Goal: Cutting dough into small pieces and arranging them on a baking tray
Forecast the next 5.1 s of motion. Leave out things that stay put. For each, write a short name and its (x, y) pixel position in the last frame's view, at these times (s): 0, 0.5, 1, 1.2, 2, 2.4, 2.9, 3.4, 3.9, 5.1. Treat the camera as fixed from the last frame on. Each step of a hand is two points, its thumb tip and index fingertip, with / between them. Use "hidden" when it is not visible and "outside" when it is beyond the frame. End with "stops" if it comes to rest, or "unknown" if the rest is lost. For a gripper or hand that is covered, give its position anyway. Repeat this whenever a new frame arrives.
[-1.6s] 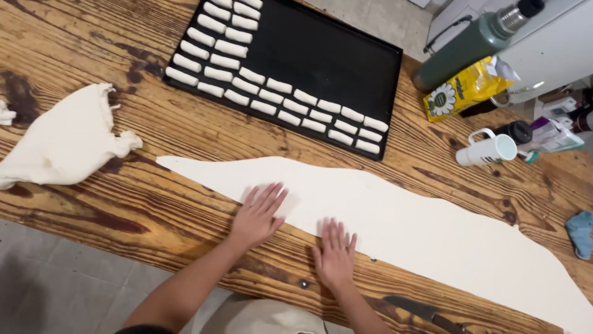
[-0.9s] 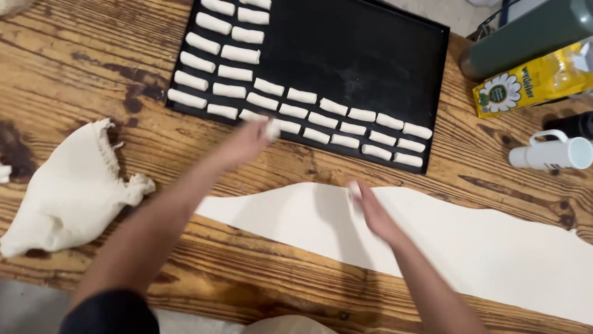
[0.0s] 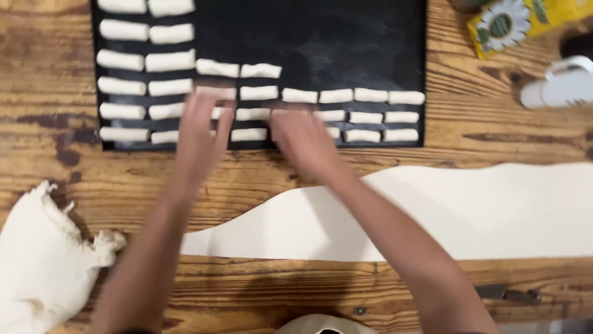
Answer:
small dough roll: outside outside outside outside outside (565, 294) (344, 318) (286, 319) (261, 309) (305, 77)
small dough roll: outside outside outside outside outside outside (505, 296) (349, 305) (361, 308) (331, 76)
left hand: (232, 110)/(235, 102) (358, 285)/(360, 276) (512, 327)/(512, 320) outside (568, 325)/(571, 312) (491, 328)/(506, 308) (343, 324)/(342, 296) (289, 323)/(289, 306) (297, 321)/(296, 298) (284, 77)/(304, 73)
right hand: (286, 140)/(283, 142) (407, 332)/(399, 324) (561, 331)/(587, 325) outside outside (474, 317)/(472, 298) (346, 332)/(343, 317) (362, 305)/(348, 296) (355, 308)/(355, 284) (333, 80)/(328, 72)

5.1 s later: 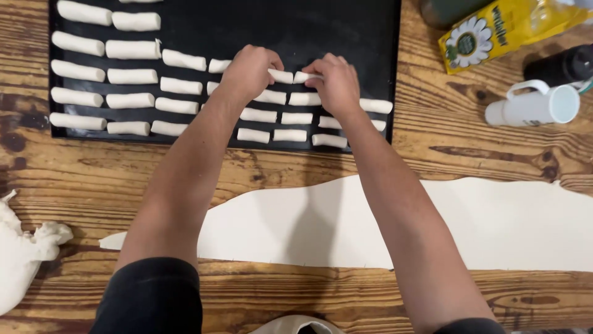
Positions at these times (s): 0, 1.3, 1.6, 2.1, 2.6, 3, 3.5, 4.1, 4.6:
long flat dough sheet: (435, 225) (402, 231) (404, 228) (384, 214) (391, 210) (401, 206) (408, 205) (431, 208) (426, 212)
left hand: (257, 74)/(279, 71) (209, 209)/(189, 178) (199, 226)/(179, 198) (190, 203)/(173, 176) (345, 268)/(357, 242) (390, 272)/(399, 243) (433, 256)/(437, 231) (471, 270)/(485, 247) (485, 268)/(499, 243)
right hand: (309, 81)/(304, 73) (298, 234)/(314, 204) (325, 238)/(340, 212) (385, 227)/(408, 211) (390, 257)/(406, 235) (406, 257)/(417, 232) (453, 233)/(468, 212) (468, 255)/(475, 231) (523, 237)/(541, 219)

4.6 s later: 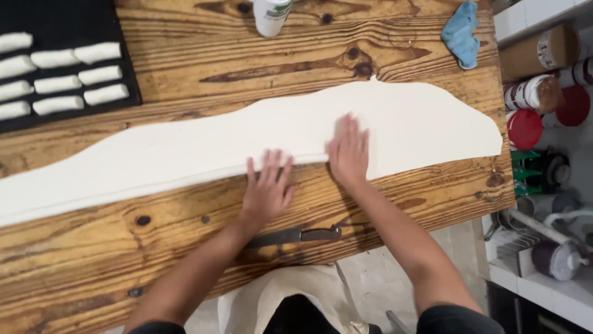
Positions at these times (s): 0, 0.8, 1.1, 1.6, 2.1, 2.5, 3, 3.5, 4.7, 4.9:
kitchen knife with dark handle: (295, 236) (295, 236) (295, 236) (295, 236) (295, 236) (295, 236) (295, 236) hidden (9, 193) outside
long flat dough sheet: (208, 148) (236, 147) (248, 147) (289, 132) (332, 122) (333, 119) (328, 118) (226, 137) stops
left hand: (292, 188)/(292, 157) (355, 183)/(365, 155) (379, 178)/(391, 154) (407, 164)/(416, 137) (425, 151)/(434, 127) (450, 150)/(447, 125) (475, 148)/(480, 122) (422, 149)/(415, 125) outside outside
right hand: (329, 144)/(343, 119) (375, 152)/(386, 128) (400, 140)/(414, 114) (417, 153)/(424, 127) (451, 124)/(464, 101) (478, 116)/(489, 95) (489, 123)/(499, 103) (514, 118)/(522, 105) (33, 225)/(28, 210) outside

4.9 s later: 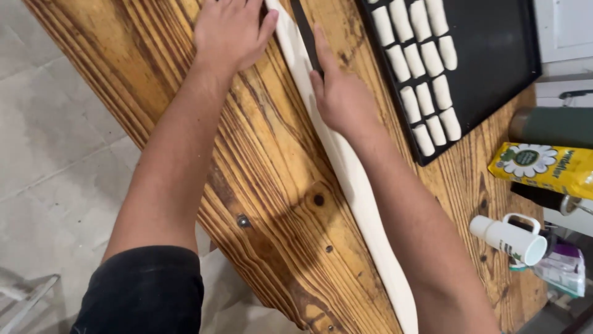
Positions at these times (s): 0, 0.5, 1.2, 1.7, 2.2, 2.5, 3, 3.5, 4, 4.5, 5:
kitchen knife with dark handle: (309, 42) (319, 80) (393, 266) outside outside outside outside outside outside (309, 333) (289, 243)
left hand: (276, 13)/outside (280, 7)/outside (341, 168)/(347, 137) outside/(424, 323) outside outside outside outside outside outside (226, 199)/(232, 156)
right hand: (312, 74)/(319, 28) (333, 122)/(329, 84) (425, 311)/(412, 281) outside outside outside outside outside outside outside (273, 269)/(274, 266)

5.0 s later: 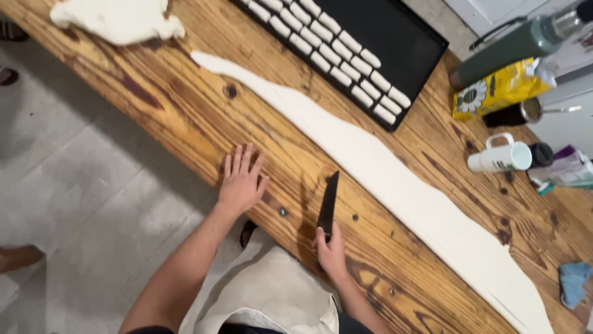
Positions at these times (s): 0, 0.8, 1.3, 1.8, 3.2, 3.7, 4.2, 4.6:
kitchen knife with dark handle: (326, 213) (234, 79) (248, 95) (253, 95) (357, 190) (398, 220) (440, 263) (465, 284)
left hand: (269, 176)/(264, 151) (241, 76)/(244, 70) (235, 105)/(251, 89) (252, 101)/(268, 81) (255, 139)/(268, 118) (266, 129)/(273, 111) (319, 163)/(326, 145) (364, 221)/(369, 204)
right hand: (319, 226)/(320, 226) (222, 94)/(243, 73) (232, 105)/(261, 90) (235, 106)/(263, 92) (349, 204)/(366, 186) (383, 237)/(405, 220) (427, 278)/(449, 260) (455, 302)/(468, 279)

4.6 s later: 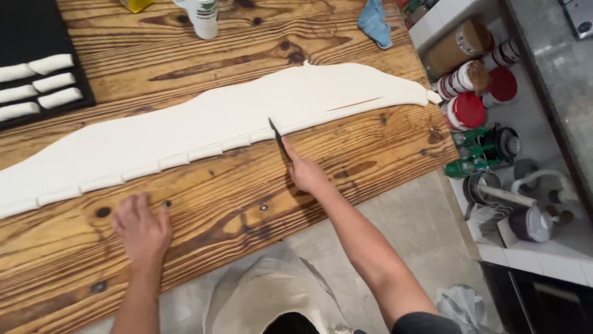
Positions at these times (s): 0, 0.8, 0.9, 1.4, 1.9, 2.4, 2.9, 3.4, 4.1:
kitchen knife with dark handle: (283, 148) (366, 124) (384, 113) (432, 107) (458, 111) (466, 114) (459, 97) (445, 127) (428, 130)
small pointed dough scrap: (434, 97) (434, 97) (434, 97) (434, 97) (434, 97) (434, 97) (434, 97) (434, 97) (441, 85)
left hand: (163, 207)/(145, 194) (188, 198)/(174, 188) (221, 192)/(206, 182) (385, 135)/(379, 115) (403, 119)/(403, 99) (414, 119)/(413, 99) (421, 114)/(419, 96) (423, 104)/(419, 90) (369, 171)/(364, 158)
right hand: (290, 170)/(282, 141) (367, 140)/(364, 113) (378, 135)/(376, 108) (422, 128)/(416, 103) (446, 129)/(440, 106) (454, 132)/(448, 109) (447, 117)/(445, 94) (445, 154)/(437, 133) (448, 93)/(448, 89)

